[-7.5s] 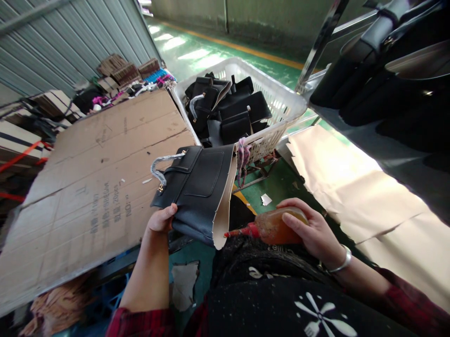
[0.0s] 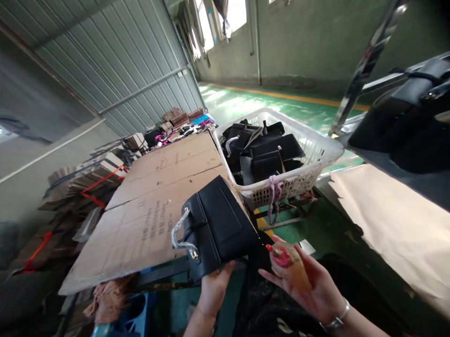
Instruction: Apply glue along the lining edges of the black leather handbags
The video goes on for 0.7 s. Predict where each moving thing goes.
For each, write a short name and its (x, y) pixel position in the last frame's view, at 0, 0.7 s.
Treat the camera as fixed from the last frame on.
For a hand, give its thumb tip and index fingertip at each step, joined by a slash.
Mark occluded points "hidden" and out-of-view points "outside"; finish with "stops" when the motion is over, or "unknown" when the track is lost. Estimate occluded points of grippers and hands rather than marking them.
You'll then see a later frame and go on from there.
glue bottle with red nozzle: (290, 267) (266, 257)
left hand: (230, 260)/(220, 244) (166, 241)/(171, 239)
right hand: (296, 246)/(277, 240) (274, 240)/(262, 236)

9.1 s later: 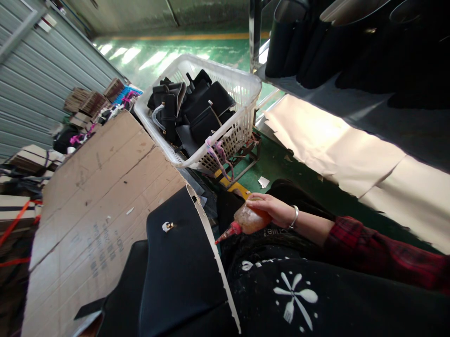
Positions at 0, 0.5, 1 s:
black leather handbag: hidden (187, 245) (178, 256)
glue bottle with red nozzle: (249, 219) (256, 221) (239, 228)
right hand: (245, 203)/(248, 205) (252, 200)/(240, 212) (234, 208)/(221, 215)

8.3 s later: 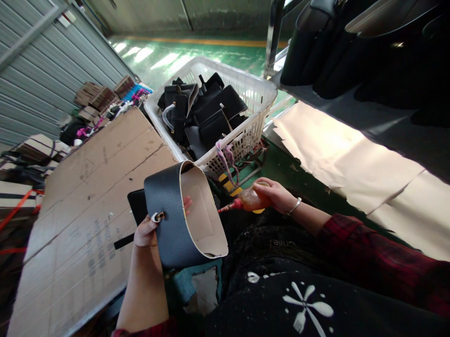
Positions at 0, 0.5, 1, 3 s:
glue bottle with red nozzle: (252, 199) (247, 199) (256, 215) (262, 219)
left hand: (158, 220)/(172, 205) (156, 220)/(179, 205) (158, 220)/(175, 199) (159, 219)/(161, 206)
right hand: (253, 186)/(254, 187) (249, 185)/(250, 188) (254, 200)/(255, 202) (261, 206)/(262, 206)

